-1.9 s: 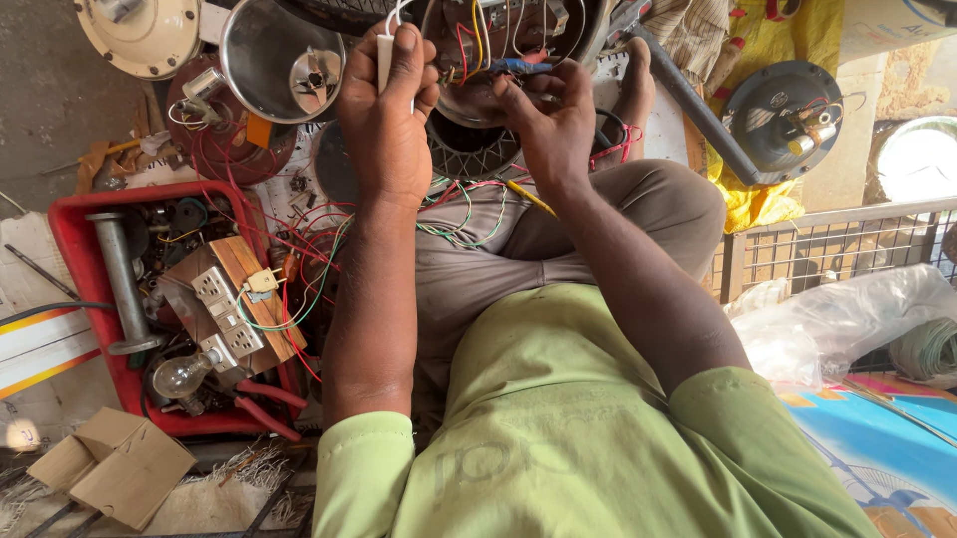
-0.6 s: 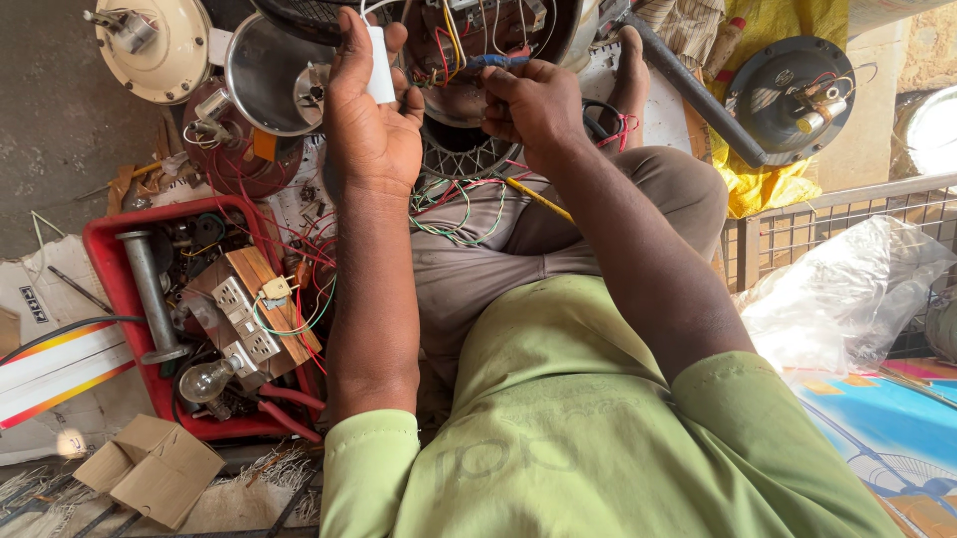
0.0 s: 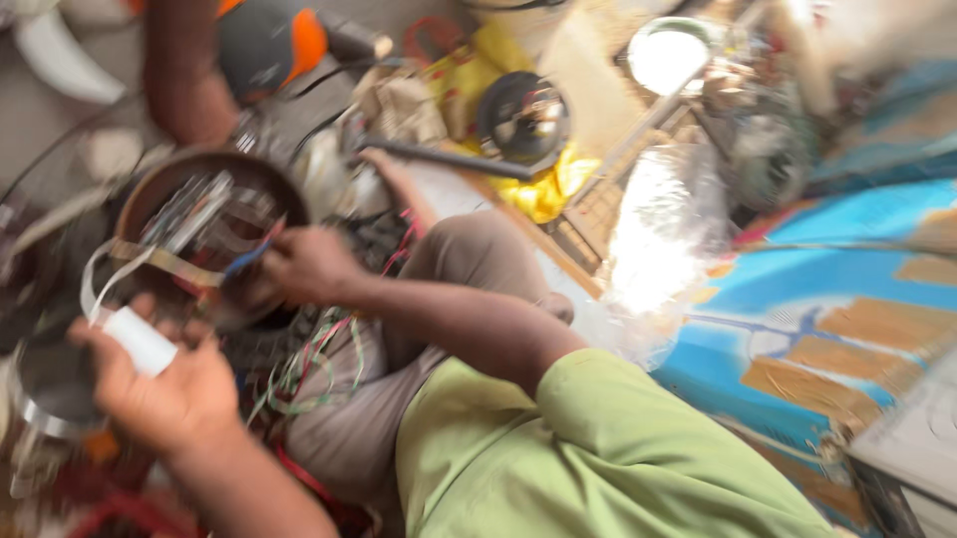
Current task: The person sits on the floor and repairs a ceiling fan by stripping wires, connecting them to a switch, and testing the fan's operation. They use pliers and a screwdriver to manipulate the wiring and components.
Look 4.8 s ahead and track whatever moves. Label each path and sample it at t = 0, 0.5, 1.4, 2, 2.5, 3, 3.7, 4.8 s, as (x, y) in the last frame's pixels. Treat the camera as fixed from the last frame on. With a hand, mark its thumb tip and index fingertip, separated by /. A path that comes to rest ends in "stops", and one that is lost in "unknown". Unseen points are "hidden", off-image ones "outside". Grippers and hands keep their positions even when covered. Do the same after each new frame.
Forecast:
white cylindrical capacitor: (141, 341) (142, 309) (164, 320) (262, 296) (290, 272) stops
yellow screwdriver with green handle: (328, 334) (328, 334) (328, 334) (328, 334) (328, 334) (383, 336) (504, 280) (526, 164)
left hand: (73, 334)/(110, 304) (93, 296)/(107, 279) (182, 294)/(156, 288) (281, 291)/(257, 288) (213, 332)/(199, 332) (216, 337)/(205, 328) (154, 327)/(138, 326) (228, 190)/(99, 143)
right hand: (263, 252)/(267, 256) (258, 249)/(266, 252) (281, 212)/(277, 199) (292, 238)/(295, 239) (352, 287)/(379, 276) (442, 325)/(431, 318) (572, 300)/(544, 265) (555, 250)/(536, 222)

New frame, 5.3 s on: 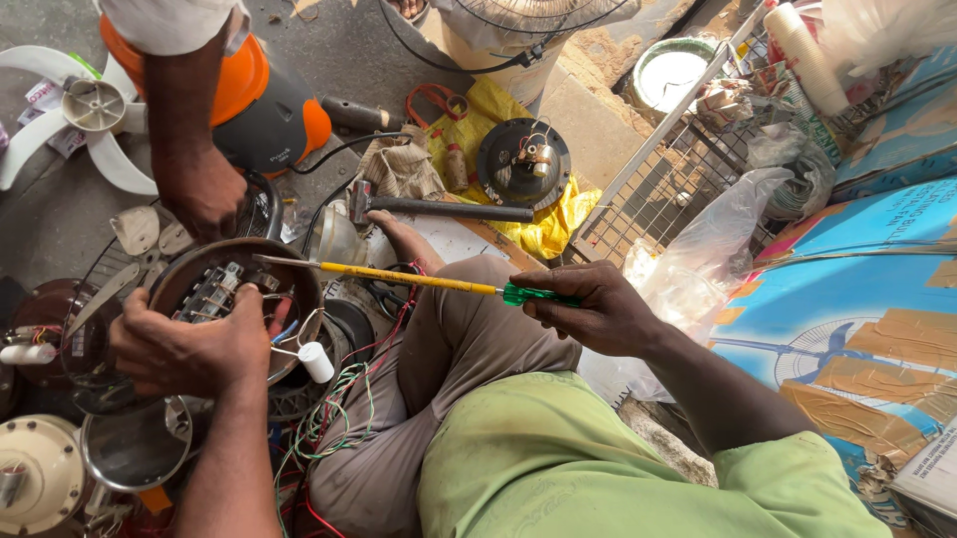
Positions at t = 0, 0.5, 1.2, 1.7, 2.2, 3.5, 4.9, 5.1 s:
yellow screwdriver with green handle: (431, 281) (383, 282) (370, 290) (325, 267) (366, 252) (375, 270) (356, 274) (352, 276)
left hand: (241, 298)/(143, 296) (245, 282)/(121, 299) (239, 284)/(119, 304) (251, 275)/(135, 297) (185, 294)/(151, 304) (297, 271)/(300, 259) (232, 311)/(172, 302) (227, 310)/(175, 302)
right hand: (537, 306)/(515, 281) (499, 301)/(481, 273) (482, 300)/(467, 283) (435, 260)/(421, 237) (438, 231)/(436, 225) (447, 263)/(431, 232) (455, 267)/(449, 251) (452, 267)/(443, 242)

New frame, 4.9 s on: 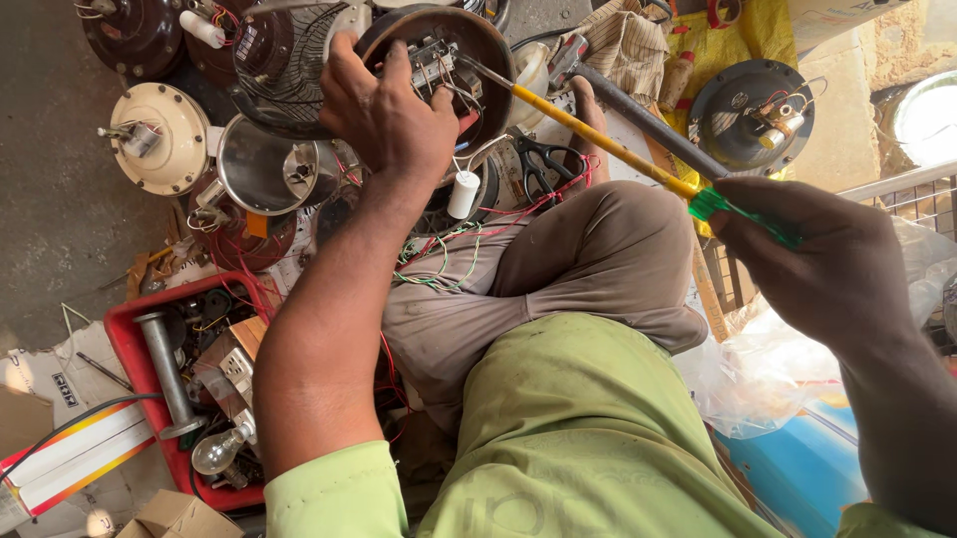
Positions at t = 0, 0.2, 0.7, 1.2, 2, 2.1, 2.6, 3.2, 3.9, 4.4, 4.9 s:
yellow screwdriver with green handle: (628, 155) (623, 155) (656, 158) (722, 202) (584, 308) stops
push-button switch assembly: (428, 64) (426, 65) (430, 70) (445, 115) (464, 184) (473, 190) (483, 221) (488, 215) stops
left hand: (438, 97)/(401, 47) (435, 92)/(403, 50) (438, 97)/(406, 54) (464, 136)/(437, 100) (446, 213)/(435, 170) (442, 219)/(441, 177) (473, 271)/(426, 250) (468, 252)/(441, 236) (480, 257)/(454, 244) (480, 262)/(451, 247) (473, 258)/(448, 245)
right hand: (726, 222)/(724, 199) (724, 219)/(727, 185) (750, 218)/(756, 187) (825, 273)/(817, 252) (551, 143)/(542, 156) (509, 144)/(501, 152) (519, 224)/(512, 190) (517, 231)/(513, 191) (495, 242)/(507, 186) (506, 247)/(507, 186) (518, 248)/(520, 204)

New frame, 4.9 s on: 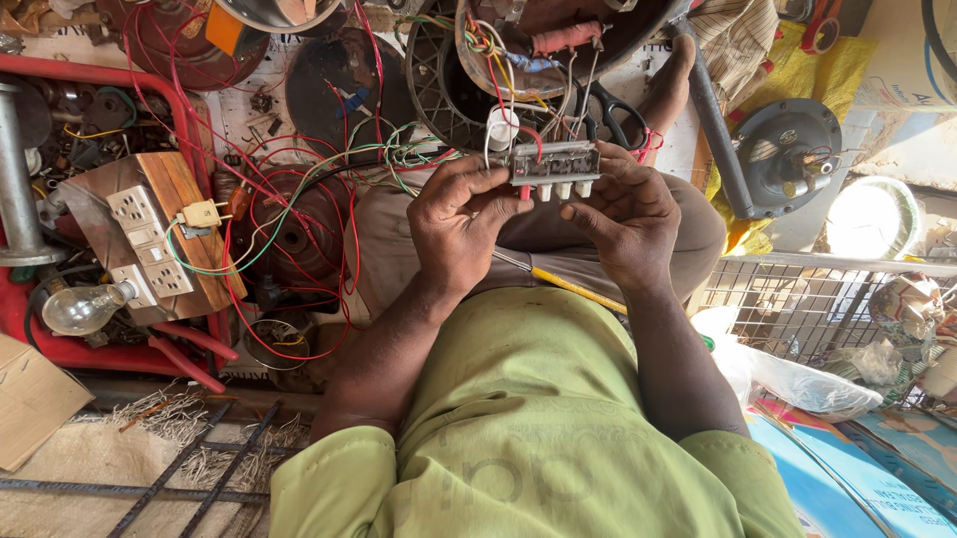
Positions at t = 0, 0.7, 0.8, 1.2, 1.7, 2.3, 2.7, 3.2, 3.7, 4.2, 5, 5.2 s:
left hand: (519, 199)/(504, 173) (538, 213)/(520, 181) (538, 214)/(520, 175) (537, 211)/(514, 177) (525, 208)/(506, 179) (515, 204)/(498, 185) (535, 221)/(508, 188) (516, 203)/(498, 179) (530, 216)/(506, 178) (519, 202)/(502, 176) (526, 200)/(507, 165) (516, 185)/(498, 154)
right hand: (570, 213)/(601, 168) (577, 192)/(609, 143) (578, 186)/(609, 136) (575, 195)/(604, 146) (575, 213)/(599, 164) (572, 217)/(599, 172) (568, 199)/(597, 152) (567, 217)/(598, 159) (571, 188)/(598, 145) (574, 218)/(607, 160) (572, 186)/(601, 135) (578, 203)/(602, 148)

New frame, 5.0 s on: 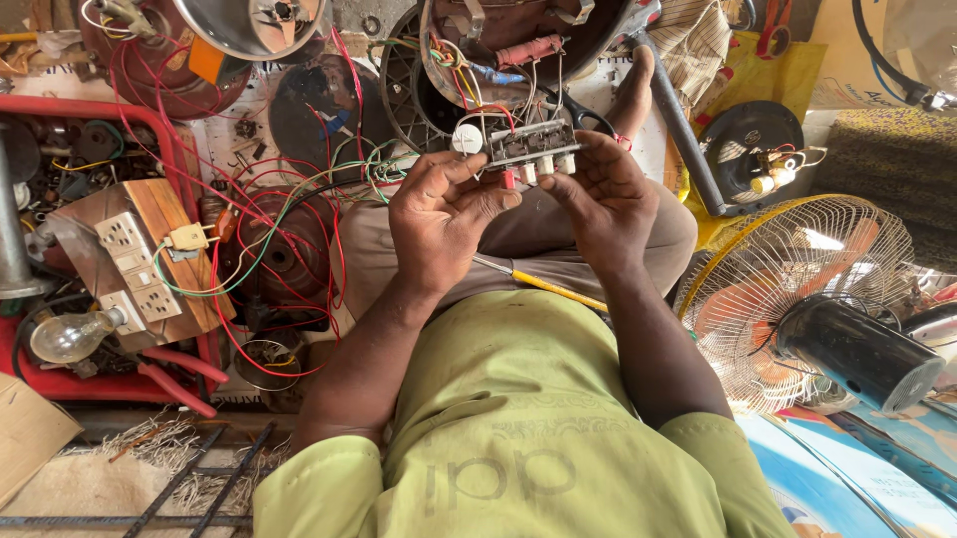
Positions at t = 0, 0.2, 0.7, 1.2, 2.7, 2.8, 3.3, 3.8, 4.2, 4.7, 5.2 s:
push-button switch assembly: (531, 151) (527, 150) (539, 153) (531, 160) (562, 163) (565, 161) (565, 119) (548, 127) (569, 178) (557, 178) (567, 174)
left hand: (507, 197)/(487, 164) (497, 183)/(478, 154) (514, 201)/(493, 162) (502, 197)/(483, 156) (433, 159)/(426, 134) (453, 169)/(445, 136) (537, 138)/(530, 98) (514, 125)/(521, 104) (529, 199)/(518, 156) (520, 200)/(506, 164) (527, 198)/(512, 159)
right hand: (551, 182)/(577, 133) (558, 199)/(578, 145) (576, 175)/(590, 138) (562, 196)/(578, 162) (618, 145)/(598, 140) (623, 136)/(602, 137) (623, 126)/(632, 106) (616, 102)/(580, 128) (588, 212)/(613, 165) (575, 209)/(601, 173) (576, 204)/(614, 168)

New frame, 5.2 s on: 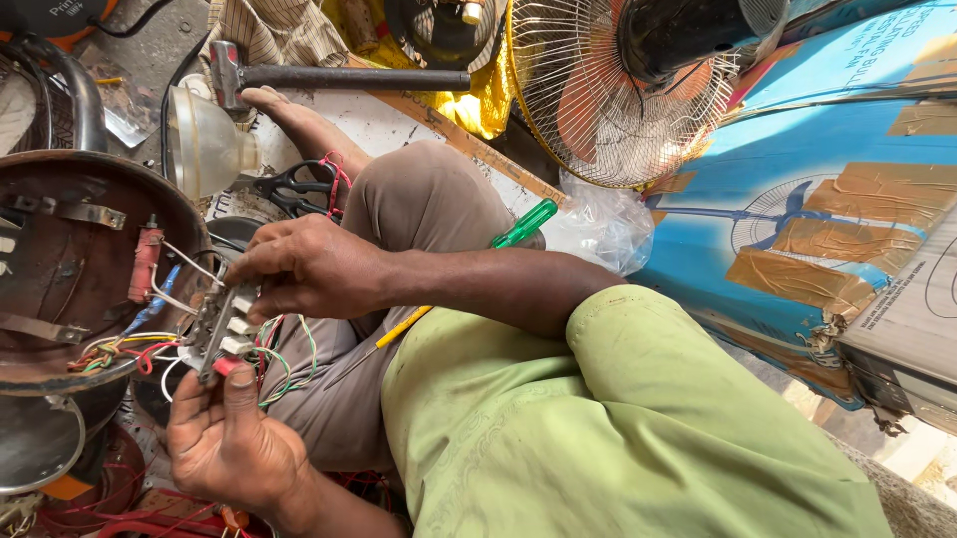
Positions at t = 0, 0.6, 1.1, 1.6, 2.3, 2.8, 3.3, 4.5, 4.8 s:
push-button switch assembly: (224, 324) (198, 333) (182, 319) (183, 311) (189, 347) (198, 328) (157, 327) (213, 332) (271, 362)
left hand: (241, 367)/(197, 371) (224, 370)/(178, 377) (205, 366)/(169, 379) (200, 362)/(159, 370) (214, 387)/(177, 391) (220, 367)/(196, 367) (166, 376)/(157, 358) (211, 379)/(213, 361) (261, 403)/(252, 379)
right hand: (258, 324)/(225, 282) (240, 313)/(206, 286) (253, 290)/(216, 271) (234, 254)/(220, 250) (219, 343)/(183, 301) (227, 306)/(207, 277) (157, 286)/(144, 265) outside (307, 28)/(323, 30)

